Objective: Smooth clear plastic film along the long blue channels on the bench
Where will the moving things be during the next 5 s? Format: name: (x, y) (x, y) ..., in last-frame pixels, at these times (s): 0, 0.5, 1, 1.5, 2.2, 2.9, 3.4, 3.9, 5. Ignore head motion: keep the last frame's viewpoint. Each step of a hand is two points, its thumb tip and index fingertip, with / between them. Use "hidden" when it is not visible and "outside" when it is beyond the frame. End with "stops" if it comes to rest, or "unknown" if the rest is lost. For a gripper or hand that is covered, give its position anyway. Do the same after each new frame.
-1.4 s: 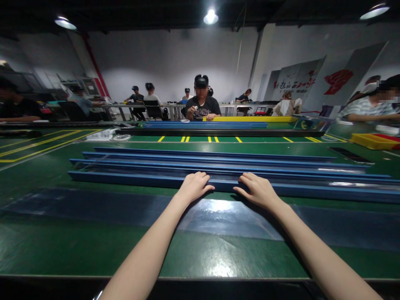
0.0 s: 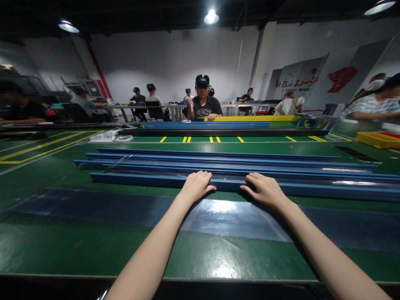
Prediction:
right hand: (243, 186)/(247, 185) (249, 185)/(258, 189) (253, 186)/(261, 188) (253, 186)/(260, 188) (254, 186)/(260, 187) (253, 186)/(261, 188) (250, 187)/(255, 185) (245, 186)/(250, 187) (245, 186)/(247, 187)

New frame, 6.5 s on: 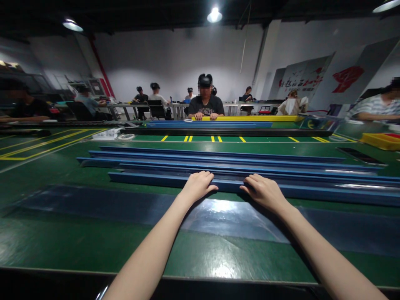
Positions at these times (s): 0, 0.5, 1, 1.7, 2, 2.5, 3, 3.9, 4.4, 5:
left hand: (217, 188)/(210, 183) (217, 189)/(210, 182) (218, 190)/(210, 183) (217, 191)/(210, 182) (216, 191)/(209, 183) (209, 191)/(205, 183) stops
right hand: (242, 186)/(246, 186) (243, 184)/(247, 187) (254, 185)/(260, 189) (250, 182)/(254, 188) (238, 185)/(243, 188) (232, 173)/(240, 182) (236, 185)/(242, 186) stops

